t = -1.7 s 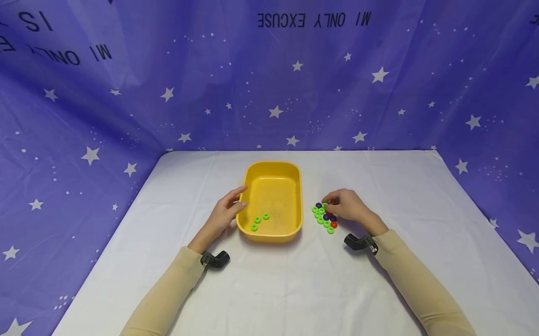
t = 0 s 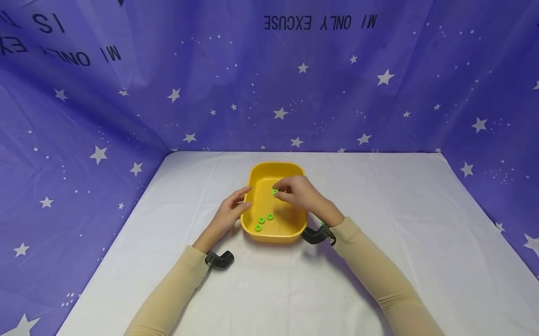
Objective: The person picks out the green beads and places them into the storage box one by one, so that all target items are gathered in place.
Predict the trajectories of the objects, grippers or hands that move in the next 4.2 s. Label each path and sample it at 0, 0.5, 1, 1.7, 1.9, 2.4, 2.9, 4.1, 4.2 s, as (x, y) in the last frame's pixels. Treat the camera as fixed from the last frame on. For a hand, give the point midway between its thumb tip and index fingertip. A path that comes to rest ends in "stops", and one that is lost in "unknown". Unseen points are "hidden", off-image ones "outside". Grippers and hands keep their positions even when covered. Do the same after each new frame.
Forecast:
green ring bead: (275, 191) (262, 206) (264, 215) (266, 220) stops
right hand: (273, 193) (260, 208) (261, 218) (262, 223) (263, 225) (261, 212) (285, 192) (326, 208) (325, 211)

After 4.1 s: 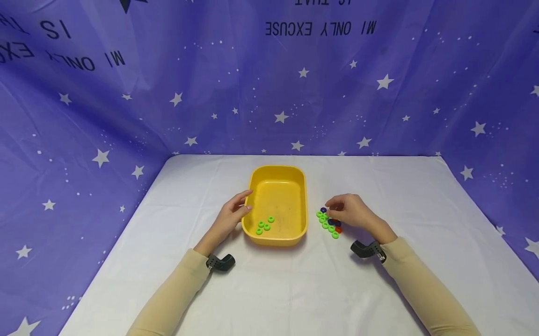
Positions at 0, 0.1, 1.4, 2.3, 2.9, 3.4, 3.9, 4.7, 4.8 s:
green ring bead: (325, 216) (325, 216) (325, 213) (328, 209) (328, 199) (300, 189) (274, 199) (268, 208) (268, 209)
right hand: (327, 211) (326, 214) (325, 216) (327, 210) (326, 200) (298, 190) (271, 202) (264, 209) (265, 210)

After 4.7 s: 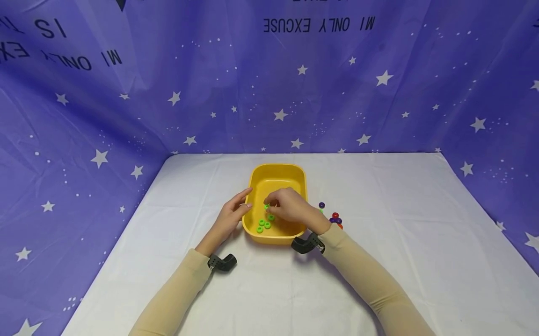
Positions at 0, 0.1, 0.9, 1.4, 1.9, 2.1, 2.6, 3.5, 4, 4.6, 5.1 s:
green ring bead: (268, 206) (268, 208) (273, 214) stops
right hand: (264, 208) (265, 209) (272, 214) (272, 217) (268, 208) (277, 200) (317, 197) (322, 211) stops

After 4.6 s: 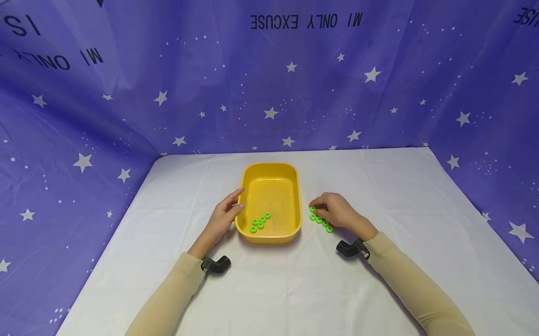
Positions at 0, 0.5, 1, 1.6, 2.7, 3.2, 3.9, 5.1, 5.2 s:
green ring bead: (312, 209) (313, 209) (315, 198) (294, 189) (263, 210) (267, 218) stops
right hand: (312, 209) (312, 209) (314, 199) (292, 191) (261, 213) (265, 220) (265, 218) (296, 191) (302, 192)

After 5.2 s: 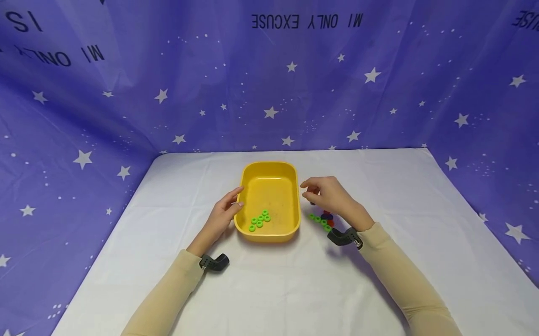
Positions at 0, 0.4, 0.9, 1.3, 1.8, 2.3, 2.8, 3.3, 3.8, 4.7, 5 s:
green ring bead: (328, 228) (328, 228) (328, 228) (327, 227) (327, 228) (328, 227) (322, 207) (293, 195) (274, 199) (269, 207) (270, 210)
right hand: (301, 192) (318, 208) (330, 226) (327, 232) (326, 232) (327, 231) (320, 211) (289, 199) (271, 201) (264, 210) (267, 214)

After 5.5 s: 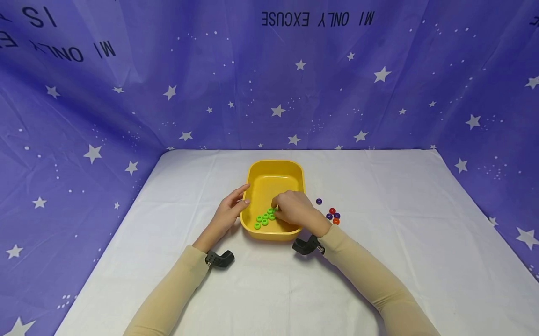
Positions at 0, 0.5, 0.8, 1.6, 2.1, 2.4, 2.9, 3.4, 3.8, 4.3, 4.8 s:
green ring bead: (315, 215) (315, 215) (315, 215) (315, 215) (315, 215) (315, 215) (315, 215) (314, 215) (314, 214) (314, 211) (316, 196)
right hand: (273, 213) (274, 213) (271, 208) (302, 189) (321, 199) (318, 204) (312, 214) (312, 216) (312, 217) (313, 213) (314, 198)

